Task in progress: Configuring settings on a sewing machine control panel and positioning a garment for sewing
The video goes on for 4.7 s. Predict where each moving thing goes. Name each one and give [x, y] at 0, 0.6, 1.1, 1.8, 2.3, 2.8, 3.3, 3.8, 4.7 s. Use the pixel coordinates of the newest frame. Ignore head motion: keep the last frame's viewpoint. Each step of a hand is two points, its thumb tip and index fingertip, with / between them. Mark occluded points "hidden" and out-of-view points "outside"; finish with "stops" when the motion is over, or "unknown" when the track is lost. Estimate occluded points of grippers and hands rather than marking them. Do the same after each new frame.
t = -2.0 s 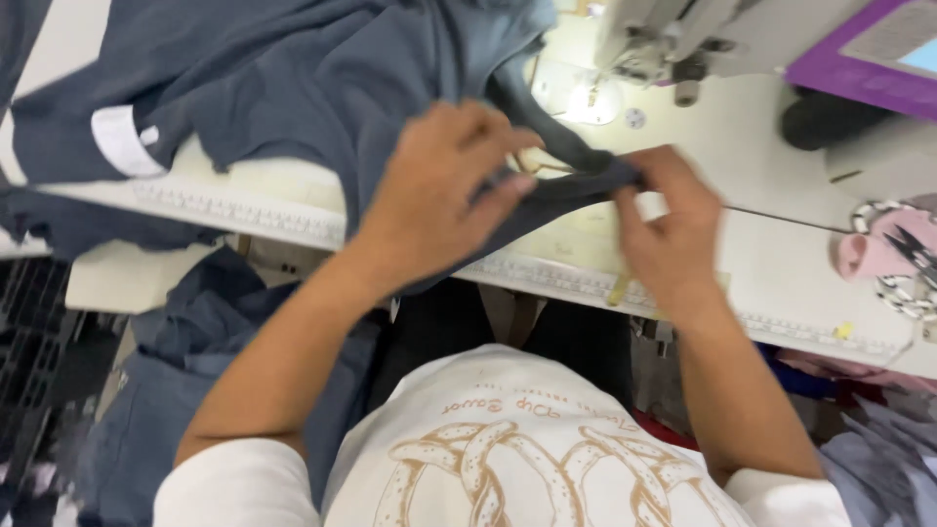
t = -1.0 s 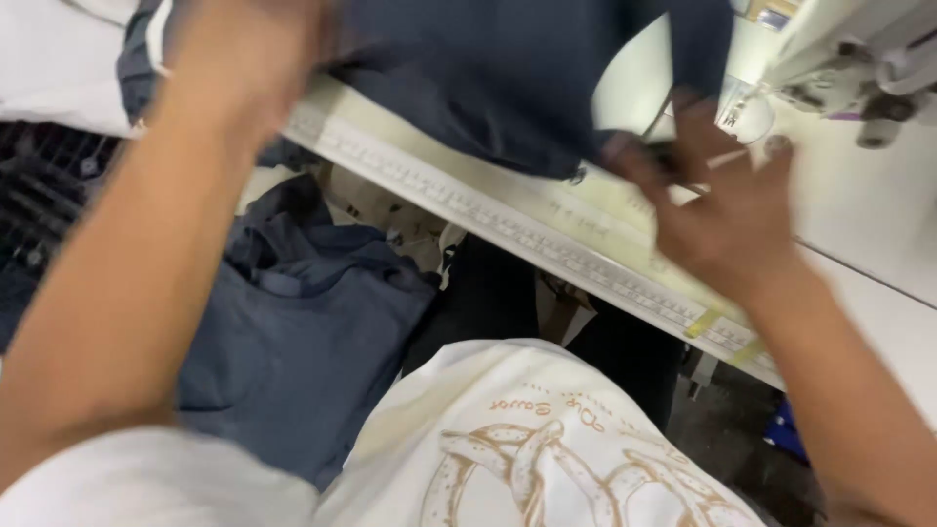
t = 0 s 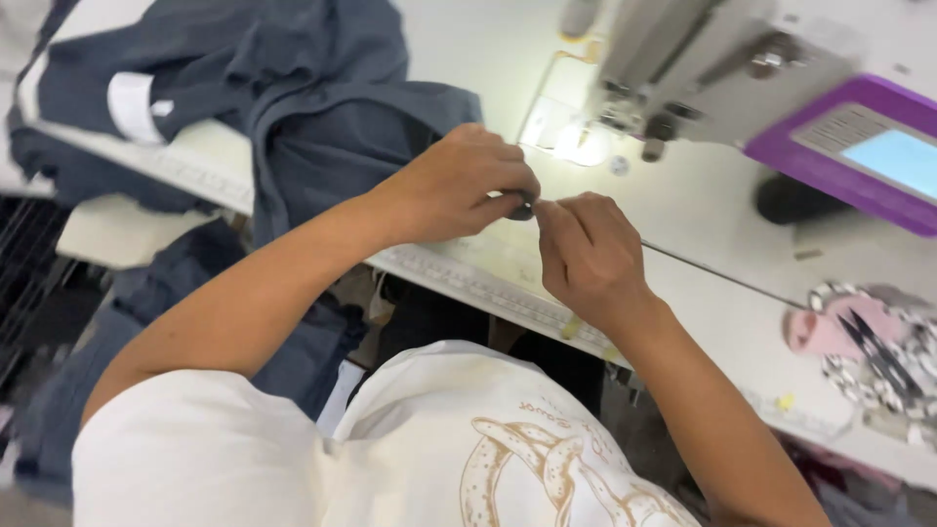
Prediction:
dark blue-grey shirt with white label: [300, 110] [275, 128] [298, 70] [309, 57] [319, 67] [348, 66] [385, 31] [379, 17] [409, 32]
left hand: [524, 201]/[527, 202] [497, 223]/[505, 223] [515, 188]/[536, 179] [515, 186]/[520, 181] [490, 208]/[498, 189] [552, 104]/[542, 104] [588, 67]/[567, 43] [576, 124]/[561, 128] [553, 147]/[568, 132]
right hand: [550, 213]/[542, 212] [532, 238]/[525, 241] [543, 202]/[537, 201] [537, 200]/[551, 180] [547, 234]/[541, 235] [568, 193]/[566, 187] [583, 169]/[589, 175] [579, 180]/[583, 152] [580, 177]/[588, 144]

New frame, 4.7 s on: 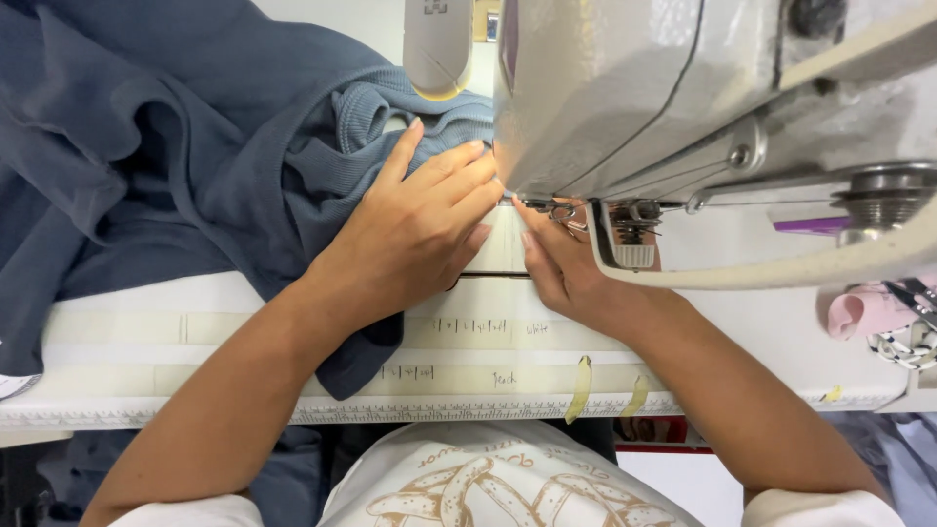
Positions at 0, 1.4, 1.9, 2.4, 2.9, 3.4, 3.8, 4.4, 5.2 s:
dark blue-grey shirt with white label: [183, 154] [188, 145] [165, 155] [135, 167] [111, 165] [38, 203] outside [112, 351] [131, 292]
left hand: [479, 222]/[493, 197] [470, 195]/[471, 211] [463, 188]/[480, 190] [469, 191]/[485, 185] [408, 147]/[407, 173] [368, 135]/[392, 168] [171, 331]/[182, 329] outside [71, 302]/[30, 291]
right hand: [529, 243]/[526, 196] [541, 219]/[564, 221] [567, 213]/[560, 200] [572, 192]/[579, 186] [586, 186]/[583, 185] [578, 192]/[576, 180] [582, 196]/[566, 182] [454, 346]/[433, 333] [397, 406]/[377, 359]

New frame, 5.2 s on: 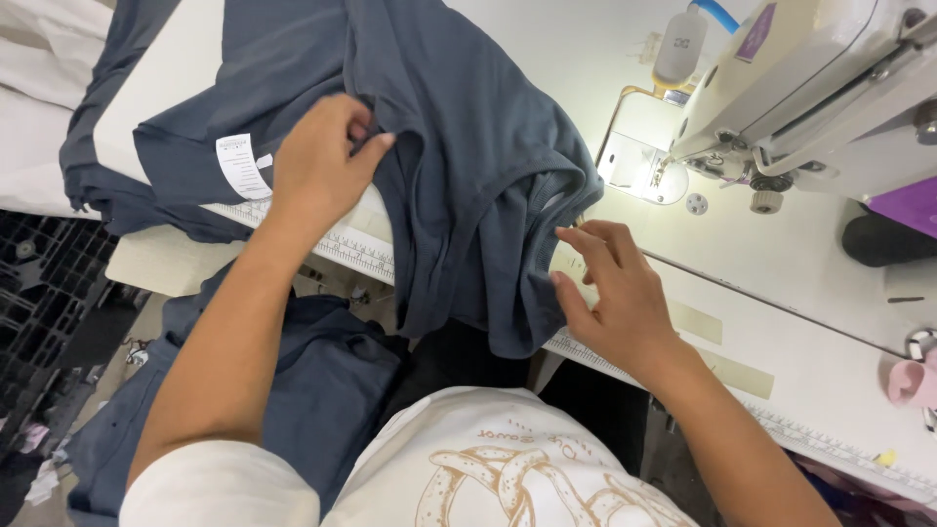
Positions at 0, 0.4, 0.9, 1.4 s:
dark blue-grey shirt with white label: [417, 146] [445, 127] [425, 123] [517, 95]
left hand: [394, 133]/[369, 122] [507, 212]/[532, 179] [457, 74]/[474, 51] [593, 203]/[615, 172]
right hand: [558, 276]/[560, 236] [550, 235]/[540, 204] [554, 316]/[526, 288] [596, 212]/[591, 213]

